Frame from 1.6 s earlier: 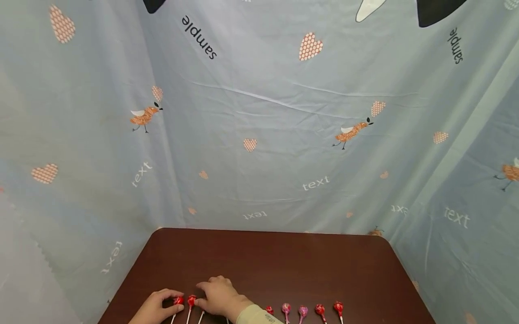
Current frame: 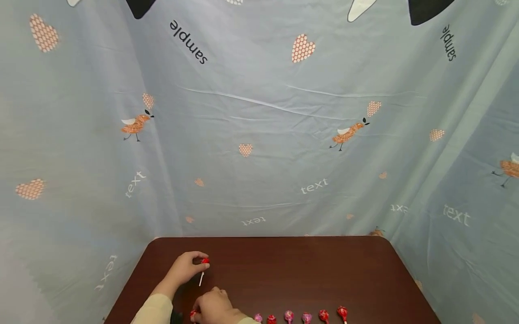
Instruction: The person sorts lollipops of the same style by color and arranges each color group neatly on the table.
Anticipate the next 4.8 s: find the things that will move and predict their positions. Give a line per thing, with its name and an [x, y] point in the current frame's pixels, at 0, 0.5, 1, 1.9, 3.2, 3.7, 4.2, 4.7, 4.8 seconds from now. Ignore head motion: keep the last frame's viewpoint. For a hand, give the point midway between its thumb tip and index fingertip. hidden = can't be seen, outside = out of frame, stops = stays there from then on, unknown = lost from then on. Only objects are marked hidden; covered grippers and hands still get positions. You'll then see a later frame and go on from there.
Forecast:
red lollipop: [205, 264] [215, 254] [216, 257] stops
red lollipop: [193, 316] [197, 312] [212, 292] [236, 259] [236, 260] [242, 263] stops
left hand: [199, 260] [209, 251] [210, 254] [210, 256] [209, 254] [206, 255] [212, 265] [202, 295] [203, 299]
right hand: [183, 315] [187, 311] [189, 303] [227, 257] [231, 255] [258, 248] [269, 264] [266, 293] [266, 297]

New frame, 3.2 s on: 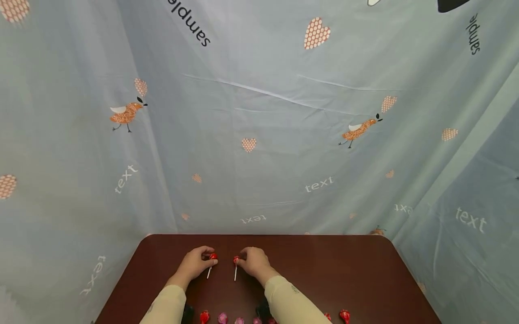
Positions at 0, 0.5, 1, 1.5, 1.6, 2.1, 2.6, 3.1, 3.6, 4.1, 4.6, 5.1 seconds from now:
red lollipop: [204, 318] [204, 318] [204, 318] [204, 318] [204, 318] [206, 316] [205, 315] [205, 315] [213, 289] [241, 261] [259, 252] [257, 255]
left hand: [206, 254] [202, 256] [210, 267] [199, 299] [199, 303] [201, 312] [202, 313] [200, 313] [209, 286] [236, 259] [253, 249] [251, 252]
right hand: [229, 256] [258, 249] [270, 266] [267, 297] [267, 301] [263, 309] [261, 317] stops

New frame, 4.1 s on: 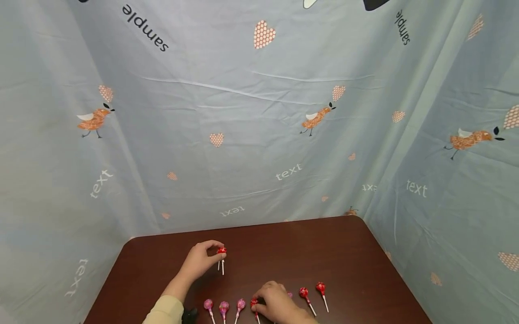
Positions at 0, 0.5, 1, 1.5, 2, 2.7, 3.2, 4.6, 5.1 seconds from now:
red lollipop: [222, 252] [240, 243] [239, 246] [237, 249] stops
red lollipop: [255, 303] [255, 303] [255, 304] [253, 304] [254, 303] [257, 255] [255, 246] stops
left hand: [215, 249] [231, 239] [232, 242] [230, 246] stops
right hand: [241, 302] [241, 302] [242, 303] [242, 303] [241, 301] [244, 252] [243, 243] [241, 246] [250, 245]

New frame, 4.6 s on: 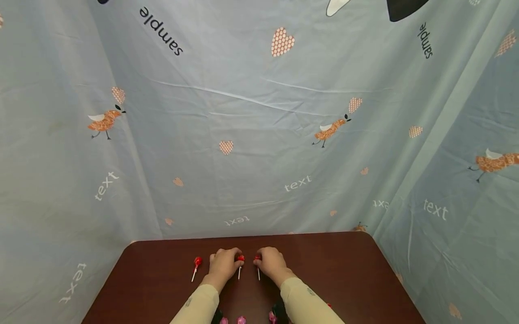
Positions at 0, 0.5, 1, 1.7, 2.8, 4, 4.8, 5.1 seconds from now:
red lollipop: [258, 259] [265, 269] stops
red lollipop: [310, 313] [310, 313] [310, 313] [310, 313] [310, 313] [312, 313] [283, 258] [277, 259]
left hand: [232, 257] [233, 260] [234, 271] [261, 288] [303, 303] [303, 311] [273, 257] [269, 256]
right hand: [245, 256] [255, 256] [279, 266] [313, 289] [318, 293] [312, 304] stops

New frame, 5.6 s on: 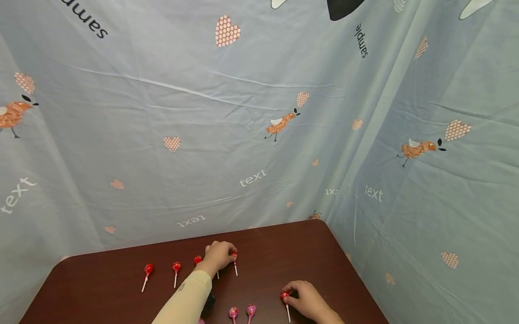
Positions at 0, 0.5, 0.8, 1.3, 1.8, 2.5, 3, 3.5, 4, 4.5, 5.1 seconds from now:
red lollipop: [234, 257] [234, 257] [235, 258] [234, 257] [235, 256] [223, 267] stops
red lollipop: [285, 298] [271, 270] [260, 258] [252, 252] [251, 254] [241, 265] stops
left hand: [227, 254] [227, 254] [226, 255] [226, 256] [225, 255] [219, 254] [198, 267] [160, 283] [134, 307] [146, 323] outside
right hand: [271, 294] [257, 267] [248, 255] [239, 250] [238, 252] [234, 255] [219, 268] [196, 285] [179, 302] [172, 313] outside

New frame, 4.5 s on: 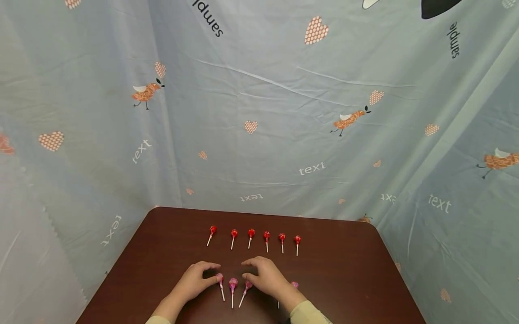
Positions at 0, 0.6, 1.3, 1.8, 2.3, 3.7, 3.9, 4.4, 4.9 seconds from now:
pink lollipop: [220, 279] [219, 277] [220, 277] [214, 268] [204, 250] stops
pink lollipop: [233, 284] [233, 284] [232, 284] [233, 284] [232, 284] [227, 255] [228, 255] stops
left hand: [211, 270] [214, 274] [214, 274] [209, 264] [198, 246] [197, 248] [197, 248] [197, 249] [202, 245]
right hand: [232, 267] [224, 274] [220, 281] [219, 281] [220, 281] [216, 251] [217, 250] [218, 253] [230, 250]

